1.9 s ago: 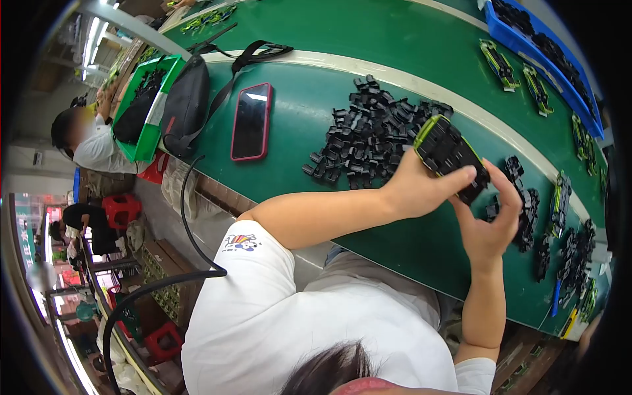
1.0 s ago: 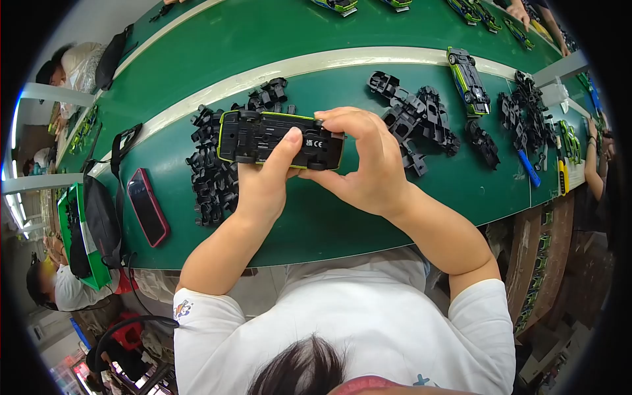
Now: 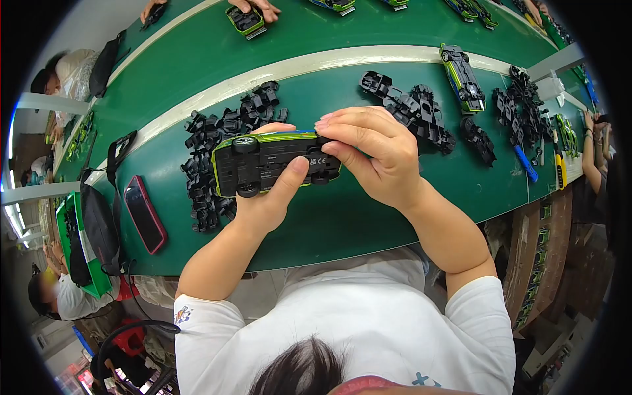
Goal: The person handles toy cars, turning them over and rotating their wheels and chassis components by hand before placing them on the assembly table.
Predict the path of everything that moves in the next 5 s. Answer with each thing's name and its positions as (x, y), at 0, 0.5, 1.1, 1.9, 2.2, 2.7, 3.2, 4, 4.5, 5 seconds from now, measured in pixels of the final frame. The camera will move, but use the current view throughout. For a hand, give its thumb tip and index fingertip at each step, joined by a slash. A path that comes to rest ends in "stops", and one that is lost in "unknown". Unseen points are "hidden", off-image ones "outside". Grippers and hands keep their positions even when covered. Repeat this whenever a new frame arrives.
lime green toy car with black chassis: (278, 162) (278, 167) (272, 158) (275, 159) (274, 157) (262, 152) (267, 151) (277, 153) (274, 152) (289, 161)
left hand: (304, 161)/(287, 126) (311, 169)/(289, 127) (291, 154)/(281, 124) (298, 156)/(283, 126) (290, 154)/(278, 126) (279, 148)/(268, 125) (290, 147)/(274, 121) (298, 153)/(287, 125) (283, 145)/(288, 130) (273, 147)/(298, 135)
right hand: (325, 149)/(327, 133) (324, 153)/(327, 134) (315, 184)/(319, 122) (316, 179)/(318, 122) (314, 180)/(320, 123) (320, 171)/(321, 156) (315, 170)/(322, 125) (313, 182)/(319, 122) (311, 199)/(313, 136) (326, 184)/(322, 131)

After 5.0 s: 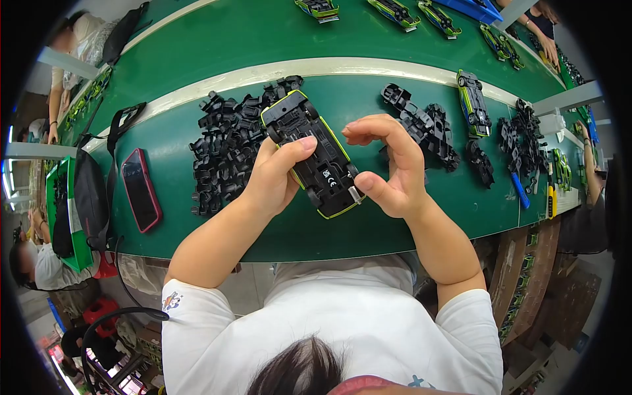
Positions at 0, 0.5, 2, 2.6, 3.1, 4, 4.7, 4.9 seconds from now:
lime green toy car with black chassis: (312, 154) (315, 157) (290, 140) (300, 129) (330, 138) (371, 229) stops
left hand: (302, 136)/(322, 130) (280, 118)/(327, 128) (290, 125)/(304, 114) (307, 133)/(306, 110) (239, 118)/(316, 101) (365, 241)/(378, 206) (362, 238)/(374, 202) (362, 238)/(372, 201)
right hand: (351, 179)/(354, 129) (369, 208)/(355, 145) (432, 169)/(353, 126) (324, 182)/(353, 109) (359, 170)/(384, 106) (376, 249)/(396, 215) stops

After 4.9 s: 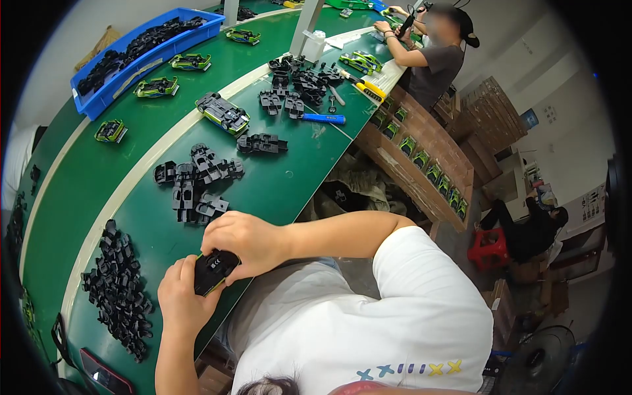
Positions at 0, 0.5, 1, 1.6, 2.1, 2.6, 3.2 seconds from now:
lime green toy car with black chassis: (209, 274) (206, 273) (204, 274) (202, 274) (201, 273) (200, 273) (160, 240)
left hand: (220, 285)/(194, 258) (217, 284)/(192, 260) (214, 281)/(189, 258) (212, 282)/(187, 255) (212, 282)/(188, 255) (210, 282)/(185, 254) (160, 277)/(114, 243)
right hand: (232, 280)/(211, 256) (226, 280)/(206, 257) (227, 279)/(207, 258) (223, 280)/(197, 254) (225, 284)/(190, 256) (221, 281)/(190, 253) (191, 255)/(165, 209)

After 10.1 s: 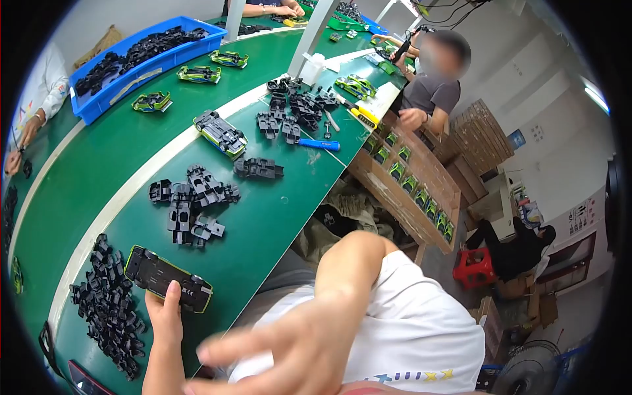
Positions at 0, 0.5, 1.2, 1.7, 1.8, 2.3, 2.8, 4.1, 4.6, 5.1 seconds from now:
lime green toy car with black chassis: (168, 279) (168, 278) (118, 284) (120, 285) (119, 284) (118, 282) (113, 287) (125, 282) stops
left hand: (173, 282)/(174, 274) (176, 279)/(175, 270) (123, 276)/(116, 263) (128, 272)/(118, 260) (126, 273)/(119, 262) (119, 275)/(118, 260) (118, 280)/(111, 262) (120, 279)/(114, 266) (126, 279)/(115, 264) (128, 279)/(115, 264)
right hand: outside/(228, 389) (298, 386)/(280, 390) (145, 291)/(117, 254) (145, 285)/(118, 253) (145, 290)/(119, 254) (148, 307)/(121, 253) (143, 281)/(129, 249) (145, 263)/(144, 254) stops

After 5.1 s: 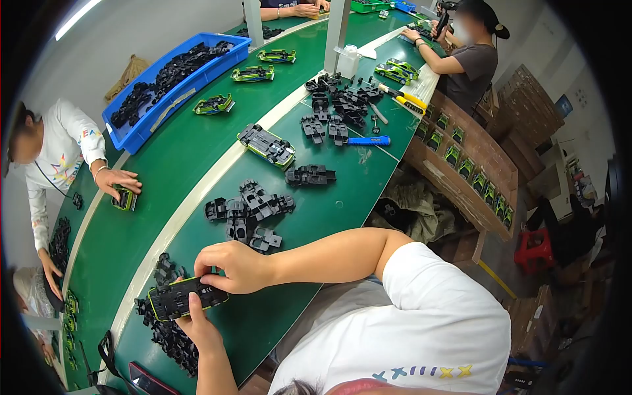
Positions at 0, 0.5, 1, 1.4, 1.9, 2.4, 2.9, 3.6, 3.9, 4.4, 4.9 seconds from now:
lime green toy car with black chassis: (189, 297) (188, 298) (188, 298) (187, 299) (183, 301) (172, 305) (176, 302) (174, 301) (175, 301) (182, 303) (198, 303)
left hand: (191, 294)/(178, 280) (188, 294)/(179, 280) (189, 295)/(178, 281) (188, 296)/(177, 281) (193, 294)/(176, 281) (160, 296)/(170, 285) (158, 294)/(171, 284) (153, 293)/(174, 282) (154, 294)/(172, 282) (193, 301)/(182, 283) (213, 304)/(200, 285)
right hand: (207, 281)/(205, 275) (206, 282)/(205, 276) (207, 283)/(205, 278) (207, 284)/(204, 277) (202, 285)/(194, 275) (211, 295)/(186, 273) (212, 306)/(186, 289) (216, 291)/(186, 278) (214, 285)/(191, 283) (210, 290)/(189, 274) (214, 305)/(185, 279)

